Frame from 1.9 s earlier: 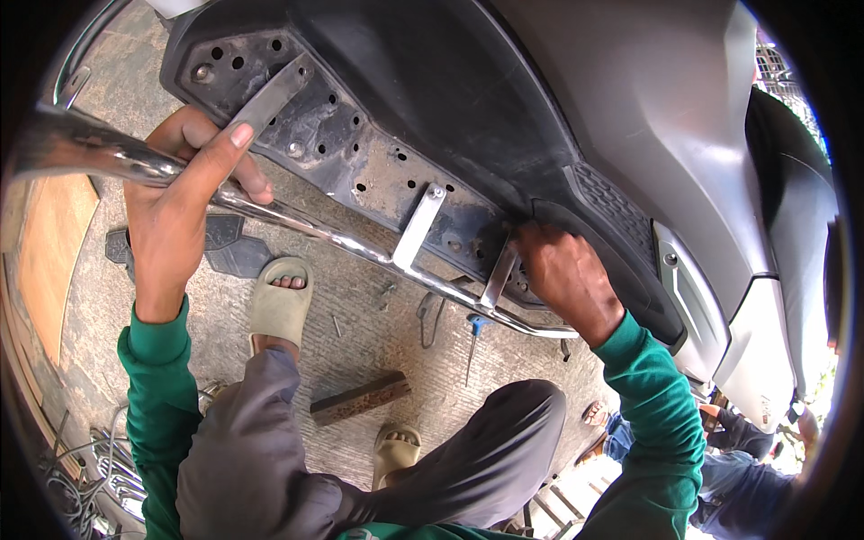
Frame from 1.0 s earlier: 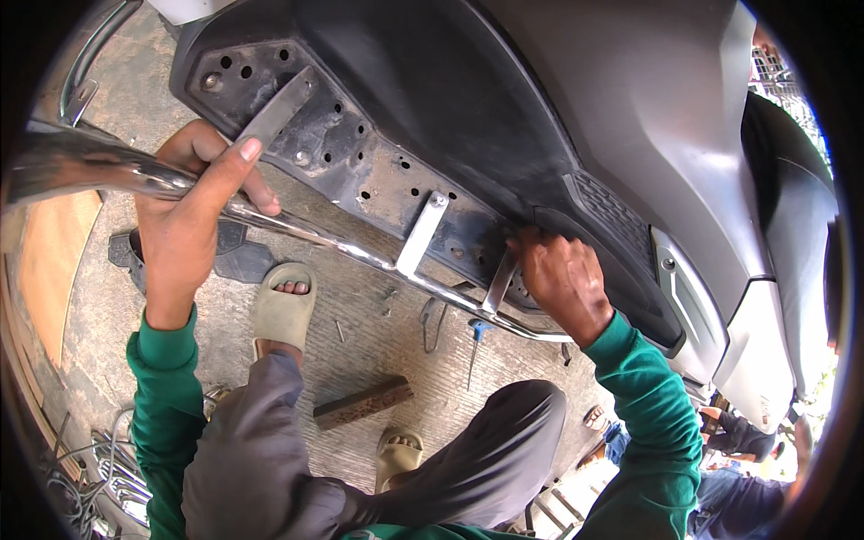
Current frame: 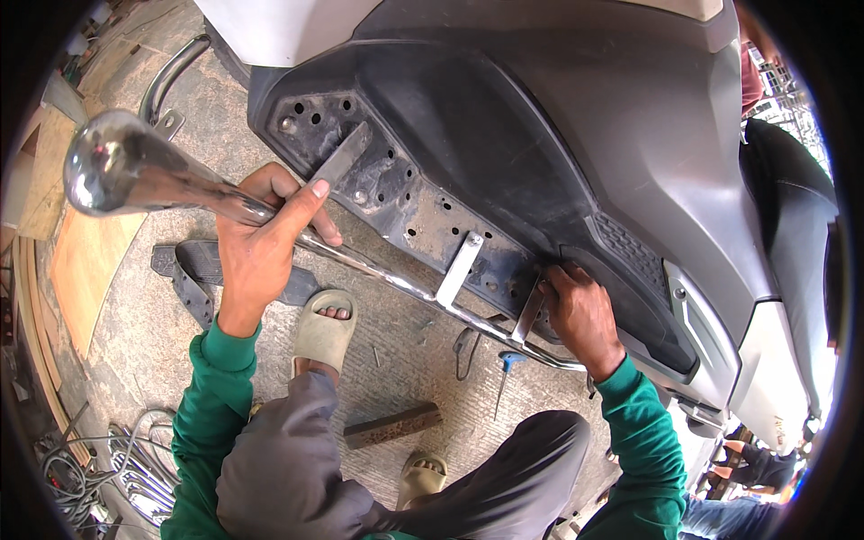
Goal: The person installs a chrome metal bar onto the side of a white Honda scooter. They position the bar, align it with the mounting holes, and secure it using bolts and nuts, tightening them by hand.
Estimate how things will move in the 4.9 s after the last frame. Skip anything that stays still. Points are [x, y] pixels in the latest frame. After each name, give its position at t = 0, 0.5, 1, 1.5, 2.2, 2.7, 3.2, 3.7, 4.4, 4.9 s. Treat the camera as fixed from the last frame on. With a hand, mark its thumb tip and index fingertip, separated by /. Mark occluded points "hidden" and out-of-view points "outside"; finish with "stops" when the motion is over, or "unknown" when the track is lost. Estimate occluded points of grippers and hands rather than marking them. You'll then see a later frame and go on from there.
chrome bar with three brackets: [378, 271] [370, 272] [367, 279] [364, 274] [368, 266] [367, 265] [368, 262] [371, 266] [372, 264] [354, 255]
left hand: [322, 182]/[304, 213] [331, 182]/[313, 207] [339, 179]/[319, 207] [339, 178]/[319, 209] [328, 177]/[312, 213] [317, 182]/[300, 208] [312, 179]/[297, 204] [316, 179]/[296, 204] [301, 181]/[289, 207] [298, 180]/[279, 205]
right hand: [547, 288]/[549, 273] [532, 258]/[515, 251] [474, 235]/[489, 234] [479, 241]/[495, 234] [476, 242]/[483, 228] [470, 239]/[484, 229] [469, 243]/[484, 232] [488, 246]/[491, 221] [395, 138]/[403, 124] [384, 140]/[396, 129]

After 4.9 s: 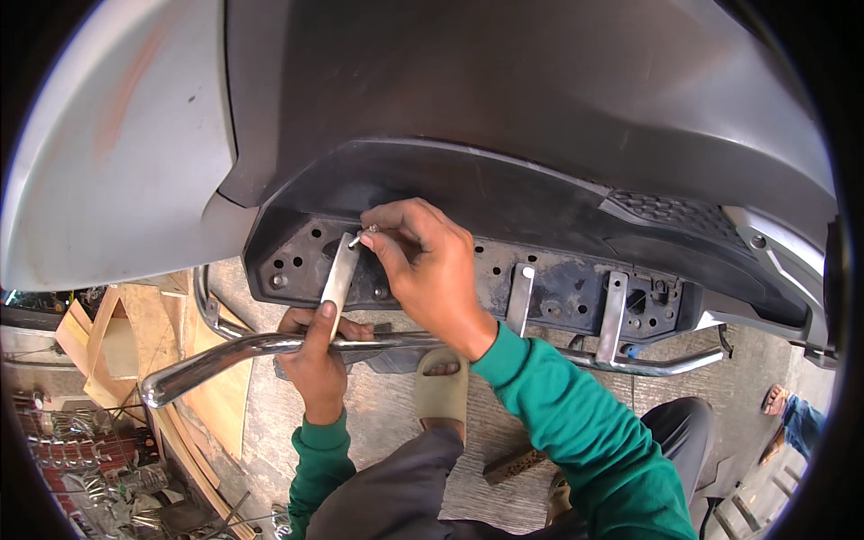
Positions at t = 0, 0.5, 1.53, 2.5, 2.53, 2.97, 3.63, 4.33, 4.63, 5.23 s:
chrome bar with three brackets: [402, 339] [388, 336] [387, 342] [392, 338] [392, 339] [394, 335] [388, 339] [402, 344] [419, 345] [402, 360]
silver bolt: [362, 236] [358, 240] [348, 247] [350, 243] [349, 244] [353, 243] [354, 245] [355, 247] hidden hidden
left hand: [324, 302]/[322, 325] [307, 307]/[307, 325] [318, 316]/[315, 329] [327, 312]/[324, 323] [328, 311]/[324, 323] [336, 308]/[334, 323] [353, 299]/[356, 317] [359, 293]/[362, 312] [368, 293]/[369, 309] [363, 290]/[359, 324]
right hand: [369, 236]/[373, 221] [368, 246]/[378, 231] [364, 278]/[359, 254] [374, 269]/[356, 248] [375, 269]/[356, 249] [373, 256]/[364, 243] [364, 235]/[392, 232] [368, 244]/[388, 236] [383, 229]/[411, 231] [383, 228]/[407, 226]

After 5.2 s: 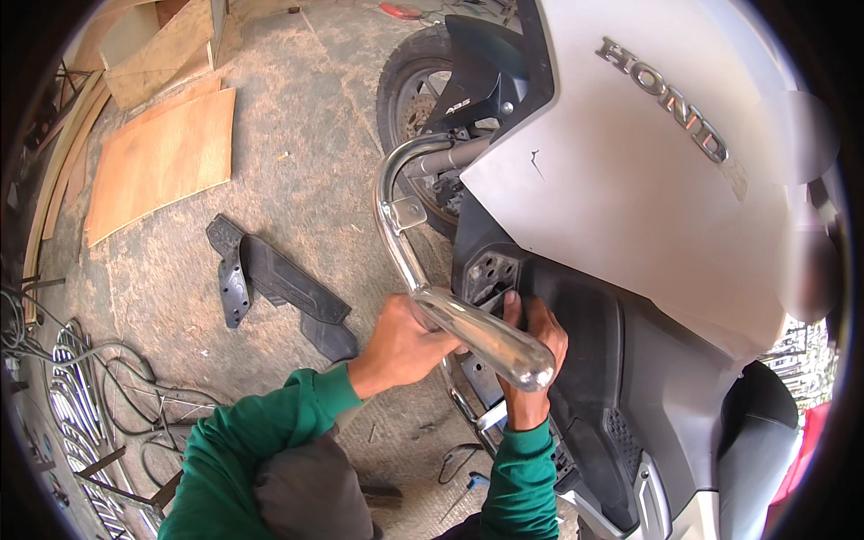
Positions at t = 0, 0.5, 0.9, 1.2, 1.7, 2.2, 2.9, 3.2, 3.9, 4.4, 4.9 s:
chrome bar with three brackets: [454, 391] [456, 387] [459, 385] [458, 387] [456, 386] [454, 386] [460, 382] [462, 385] [410, 365] stops
left hand: [475, 324]/[442, 337] [473, 323]/[442, 337] [469, 318]/[444, 332] [470, 318]/[443, 333] [473, 315]/[446, 331] [471, 316]/[442, 331] [451, 300]/[427, 316] [448, 299]/[424, 310] [422, 379]/[415, 367] [463, 413]/[470, 411] [465, 410]/[471, 407]
right hand: [510, 298]/[517, 313] [511, 295]/[520, 311] [512, 293]/[515, 307] [513, 296]/[516, 305] [508, 290]/[509, 310] [501, 297]/[508, 313] [485, 315]/[503, 325] [512, 476]/[545, 463] [509, 502]/[521, 493] [514, 502]/[526, 496] [516, 409]/[533, 399]

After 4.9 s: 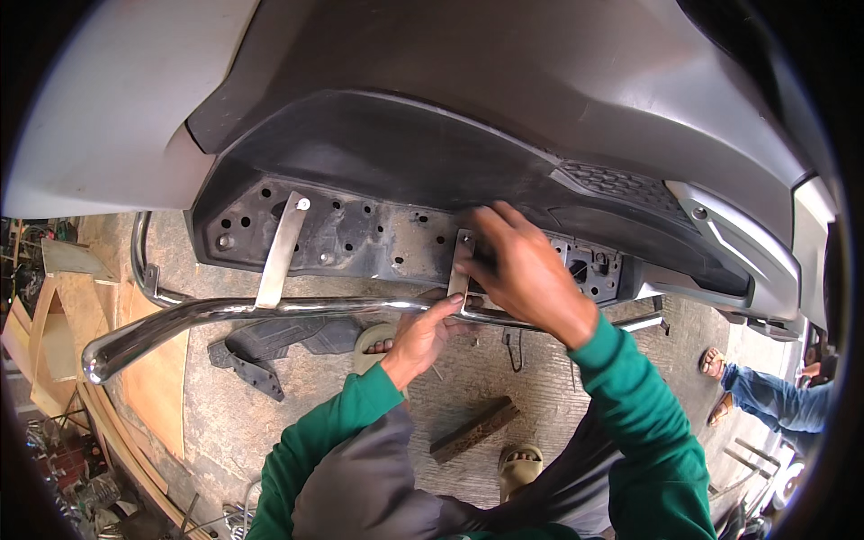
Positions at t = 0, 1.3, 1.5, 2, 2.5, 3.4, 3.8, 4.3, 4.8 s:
chrome bar with three brackets: [371, 305] [364, 319] [362, 321] [363, 320] [364, 320] [366, 316] [366, 313] [370, 310] [377, 306]
silver bolt: [467, 239] [542, 255] [541, 254] [480, 236] [467, 240] hidden hidden [468, 244] hidden
left hand: [455, 298]/[465, 286] [442, 316]/[453, 314] [438, 320]/[451, 317] [441, 317]/[451, 312] [446, 314]/[450, 315] [450, 308]/[451, 310] [449, 306]/[452, 307] [451, 302]/[462, 297] [454, 297]/[466, 291]
right hand: [475, 263]/[483, 237] [555, 271]/[558, 253] [553, 269]/[556, 252] [490, 248]/[490, 229] [479, 258]/[478, 241] [477, 255]/[474, 240] [470, 253]/[471, 238] [489, 251]/[476, 230] [468, 243]/[491, 243]

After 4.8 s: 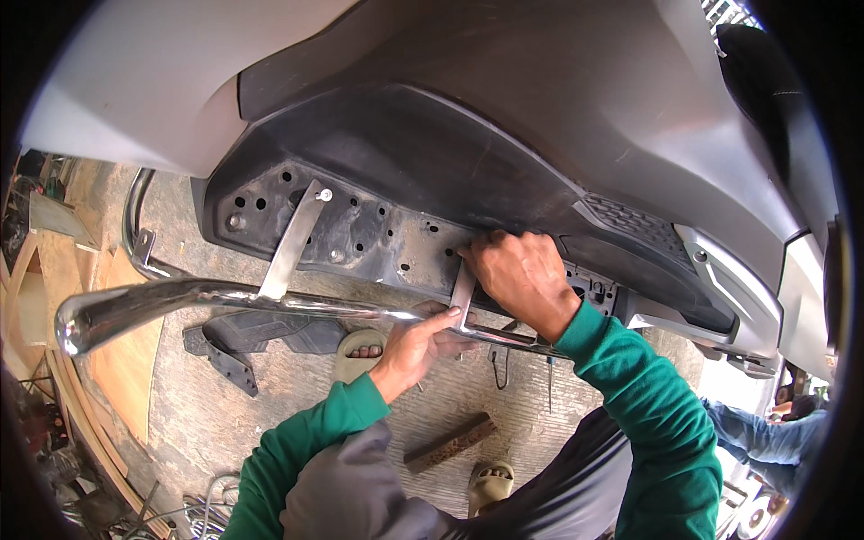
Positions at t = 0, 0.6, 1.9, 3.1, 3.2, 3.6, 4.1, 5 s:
chrome bar with three brackets: [371, 310] [386, 309] [388, 306] [388, 303] [389, 303] [390, 302] [392, 305] [367, 310]
silver bolt: hidden hidden hidden hidden hidden [478, 251] [514, 252] [594, 255]
right hand: [474, 258]/[494, 261] [493, 259]/[491, 243] [485, 259]/[485, 242] [481, 252]/[485, 235] [478, 252]/[492, 240] [494, 256]/[492, 236] [481, 255]/[488, 243] [602, 270]/[603, 255]

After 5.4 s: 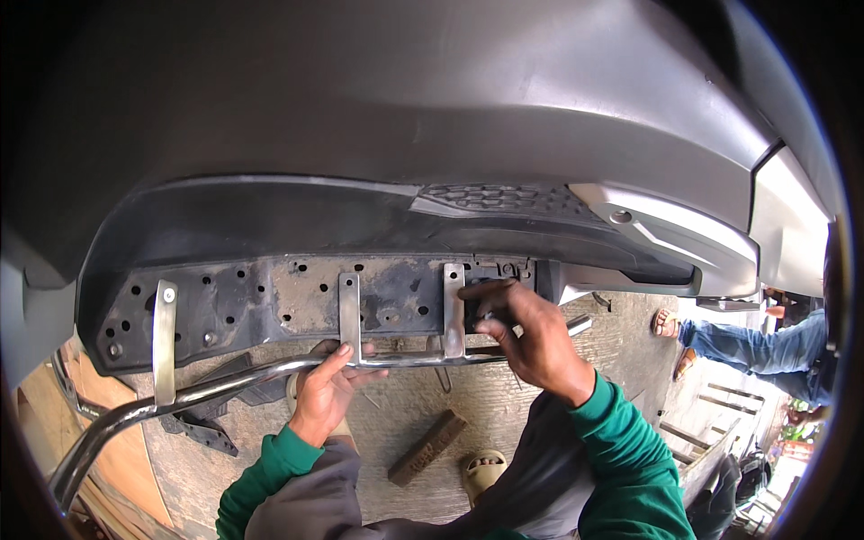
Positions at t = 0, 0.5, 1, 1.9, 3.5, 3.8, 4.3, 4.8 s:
silver bolt: [486, 316] [467, 337] [478, 331] [494, 296] hidden hidden hidden [506, 274]
left hand: [340, 348]/[351, 343] [357, 389]/[372, 390] [436, 373]/[458, 348] [410, 369]/[458, 333] [417, 367]/[464, 328] [416, 365]/[466, 326] [417, 360]/[468, 323] [416, 360]/[469, 319]
right hand: [476, 330]/[482, 308] [461, 347]/[462, 323] [469, 344]/[471, 311] [484, 310]/[491, 287] [456, 315]/[460, 273] [450, 306]/[469, 278] [465, 320]/[450, 271] [530, 291]/[520, 270]

